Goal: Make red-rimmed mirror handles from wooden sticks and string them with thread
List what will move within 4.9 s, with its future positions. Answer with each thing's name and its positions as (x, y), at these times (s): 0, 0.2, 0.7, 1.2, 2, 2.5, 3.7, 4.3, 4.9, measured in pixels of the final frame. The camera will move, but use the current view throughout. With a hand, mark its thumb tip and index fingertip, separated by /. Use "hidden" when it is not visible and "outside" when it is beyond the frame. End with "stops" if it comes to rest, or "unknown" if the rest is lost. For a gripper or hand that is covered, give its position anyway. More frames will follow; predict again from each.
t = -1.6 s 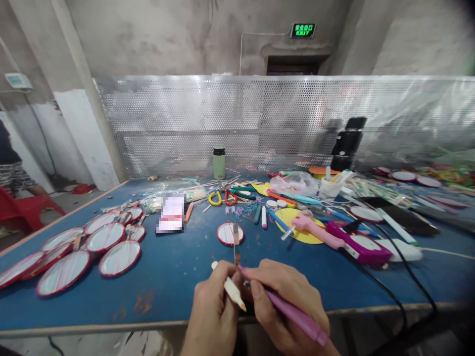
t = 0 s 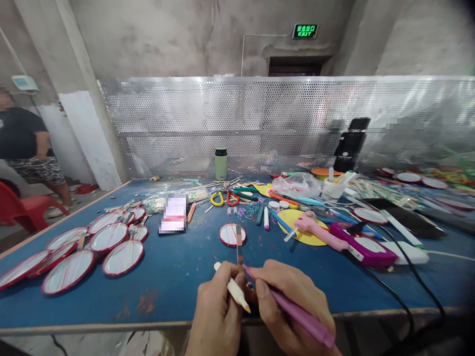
pink marker: (289, 306) (287, 303) (294, 306) (295, 302) (294, 303) (299, 302) (293, 308) stops
right hand: (265, 282)/(252, 279) (263, 283)/(251, 279) (268, 279)/(258, 277) (273, 280)/(265, 276) (272, 281)/(263, 274) (272, 279)/(265, 272) (269, 281)/(260, 281) stops

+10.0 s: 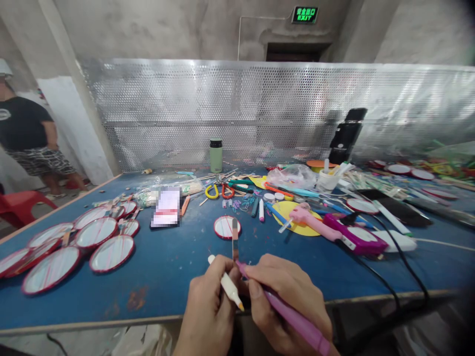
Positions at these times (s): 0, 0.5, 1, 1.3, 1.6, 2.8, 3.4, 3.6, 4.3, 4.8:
pink marker: (283, 310) (280, 307) (285, 303) stops

